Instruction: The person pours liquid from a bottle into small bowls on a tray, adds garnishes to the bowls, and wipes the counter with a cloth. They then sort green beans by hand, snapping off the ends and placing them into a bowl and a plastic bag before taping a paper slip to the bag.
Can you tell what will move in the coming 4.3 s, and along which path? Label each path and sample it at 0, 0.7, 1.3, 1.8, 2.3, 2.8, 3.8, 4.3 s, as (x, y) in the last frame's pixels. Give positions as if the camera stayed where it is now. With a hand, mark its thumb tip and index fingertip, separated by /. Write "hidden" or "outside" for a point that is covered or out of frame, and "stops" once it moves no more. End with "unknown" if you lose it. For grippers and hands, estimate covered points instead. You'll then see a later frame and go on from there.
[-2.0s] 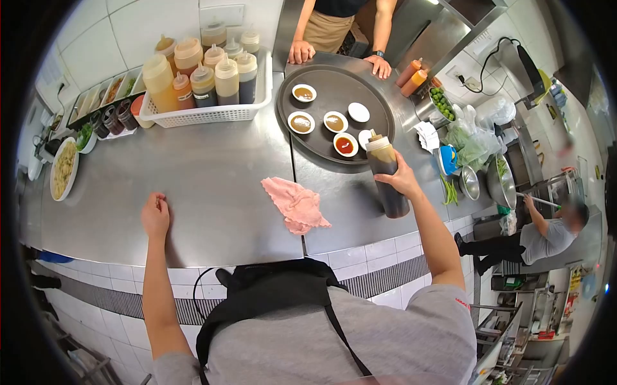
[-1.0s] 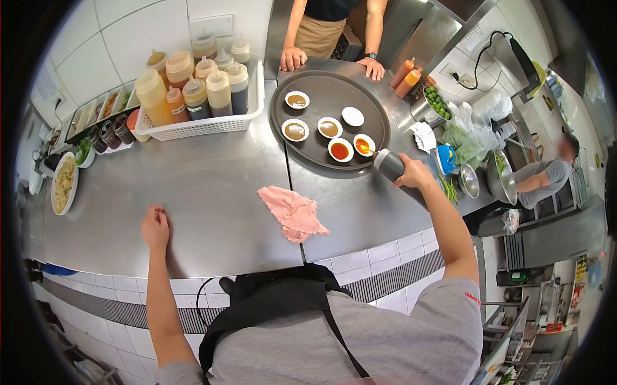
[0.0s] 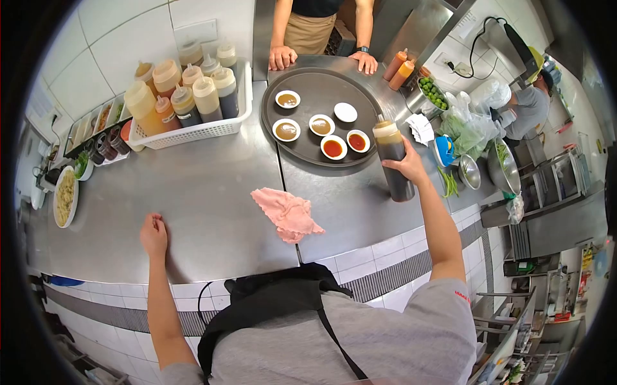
dark sauce squeeze bottle: (393, 160) (387, 137) (380, 126) (381, 125) (386, 130) (317, 38) hidden hidden
right hand: (385, 161)/(399, 131) (379, 140)/(386, 112) (384, 137)/(380, 109) (387, 136)/(381, 112) (384, 136)/(385, 108) (316, 23)/(332, 7) (162, 62)/(171, 54) (112, 115)/(119, 107)

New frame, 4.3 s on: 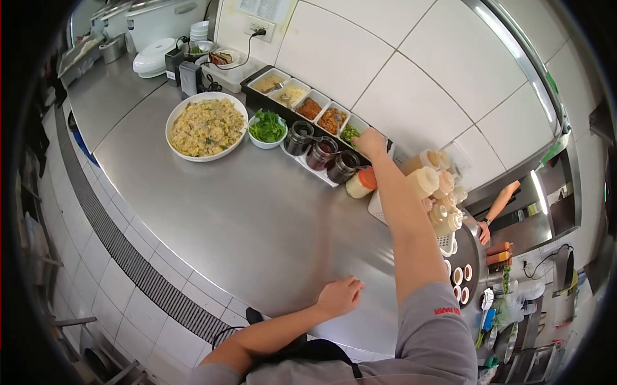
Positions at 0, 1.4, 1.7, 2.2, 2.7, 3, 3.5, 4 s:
small metal spoon: hidden (380, 136) (430, 216) (482, 300) (466, 302) (466, 300) (475, 302) (476, 290)
left hand: (357, 290)/(359, 286) (359, 290)/(359, 287) (360, 289)/(361, 286) (357, 282)/(358, 276) (359, 281)/(360, 274) (357, 280)/(359, 272) (420, 311)/(423, 305) (427, 318)/(431, 314)
right hand: (354, 135)/(363, 137) (394, 147)/(387, 141) (448, 232)/(440, 223) (488, 309)/(485, 304) (471, 308)/(469, 303) (470, 307)/(469, 303) (478, 309)/(476, 305) (478, 298)/(476, 294)

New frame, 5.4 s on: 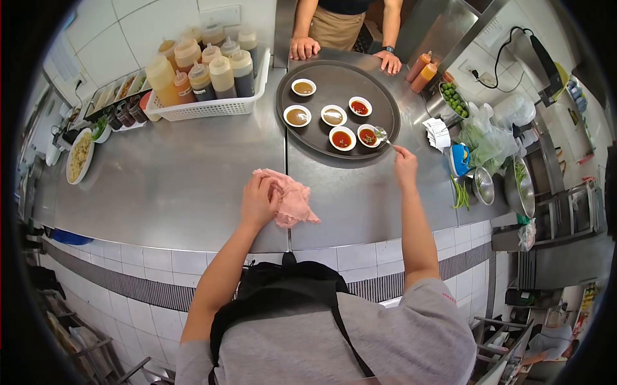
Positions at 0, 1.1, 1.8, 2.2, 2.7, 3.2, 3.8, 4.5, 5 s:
small metal spoon: (387, 140) (355, 141) (149, 109) hidden hidden hidden hidden hidden hidden
pink cloth: (288, 198) (284, 198) (248, 216) (258, 203) (268, 190) (343, 206) (421, 222) (409, 195) (409, 195)
left hand: (276, 189)/(274, 181) (273, 187)/(271, 178) (151, 221)/(146, 213) (135, 217)/(133, 212) (144, 222)/(142, 215) (198, 245)/(219, 250) (432, 221)/(430, 216) (491, 261)/(494, 256) (493, 232)/(493, 224)
right hand: (399, 150)/(397, 141) (368, 160)/(364, 142) (154, 108)/(148, 109) (111, 80)/(124, 63) (276, 192)/(283, 191) (211, 269)/(204, 254) (437, 326)/(442, 322) (496, 255)/(494, 260) (540, 130)/(540, 129)

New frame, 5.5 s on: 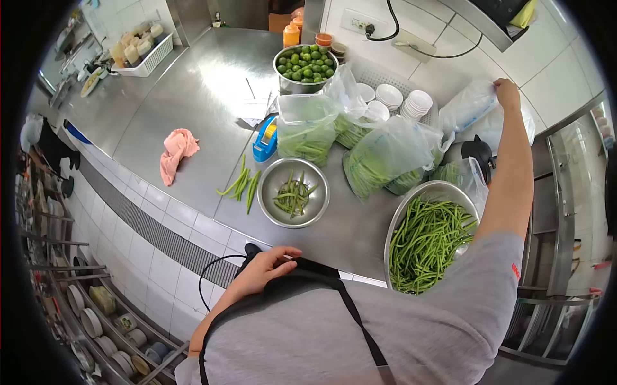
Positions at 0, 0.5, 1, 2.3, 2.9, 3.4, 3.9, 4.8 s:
small clear plastic bag: hidden (496, 85) (565, 113) (201, 165) (189, 174) (183, 186) (163, 194) (200, 207)
small bunch of green beans: (242, 184) (242, 184) (242, 184) (236, 185) (200, 200) (203, 184) (202, 195) (201, 213)
left hand: (294, 262)/(298, 253) (309, 269)/(310, 260) (298, 250)/(305, 239) (197, 188)/(202, 176) (192, 191)/(199, 179) (188, 225)/(194, 201) (157, 206)/(165, 178) (189, 204)/(197, 197)
right hand: (500, 84)/(495, 77) (501, 75)/(500, 71) (587, 85)/(583, 93) (245, 190)/(252, 179) (200, 209)/(200, 187) (204, 152)/(203, 139) (181, 182)/(182, 169) (219, 200)/(223, 187)

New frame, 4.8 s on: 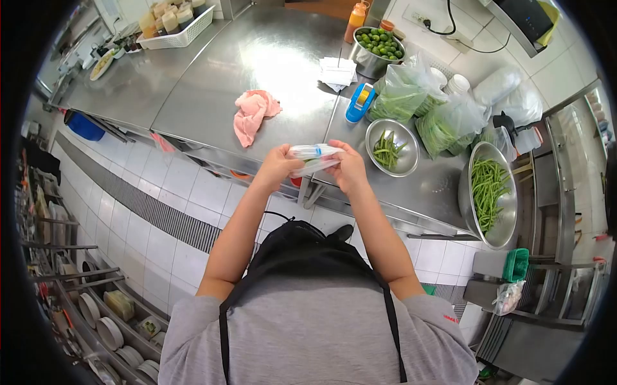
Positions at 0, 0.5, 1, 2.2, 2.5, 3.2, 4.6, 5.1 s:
small clear plastic bag: (314, 158) (316, 159) (317, 141) (329, 140) stops
small bunch of green beans: (313, 166) (312, 159) (317, 145) (333, 140) stops
handful of green beans: hidden hidden hidden hidden hidden (493, 190) (462, 175) (389, 146)
left hand: (295, 157)/(304, 151) (293, 156)/(299, 143) (300, 143)/(308, 128) (457, 169)/(461, 161) (494, 176)/(493, 173) (493, 192)/(485, 191) (459, 177)/(451, 179) (380, 146)/(376, 154)
right hand: (333, 152)/(333, 140) (343, 156)/(344, 143) (343, 151)/(334, 136) (507, 210)/(508, 206) (484, 199)/(486, 198) (500, 188)/(499, 193) (473, 170)/(471, 166) (413, 139)/(412, 136)

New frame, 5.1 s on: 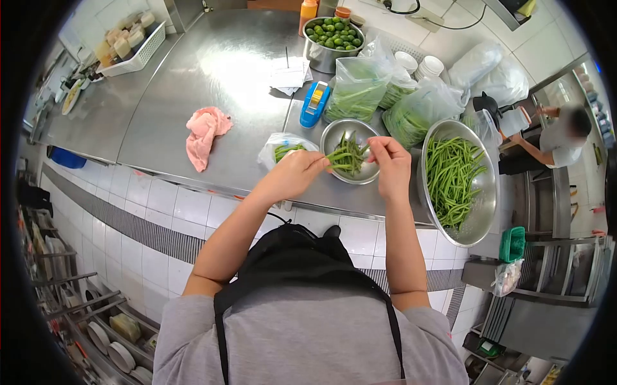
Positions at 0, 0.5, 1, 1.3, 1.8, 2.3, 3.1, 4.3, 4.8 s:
handful of green beans: (339, 158) (344, 155) (329, 138) (332, 137) (335, 136) (340, 132) (327, 136) (370, 149) (345, 147)
left hand: (326, 161)/(325, 169) (336, 152)/(333, 159) (335, 134)/(340, 135) (336, 133)/(344, 136) (337, 128)/(345, 128) (336, 124)/(346, 122) (337, 138)/(335, 139) (384, 151)/(376, 162) (349, 154)/(345, 160)
right hand: (369, 145)/(368, 140) (357, 156)/(356, 152) (356, 156)/(355, 151) (361, 152)/(356, 151) (346, 158)/(342, 162) (342, 151)/(344, 149) (454, 157)/(455, 156) (412, 133)/(409, 130) (368, 156)/(366, 148)

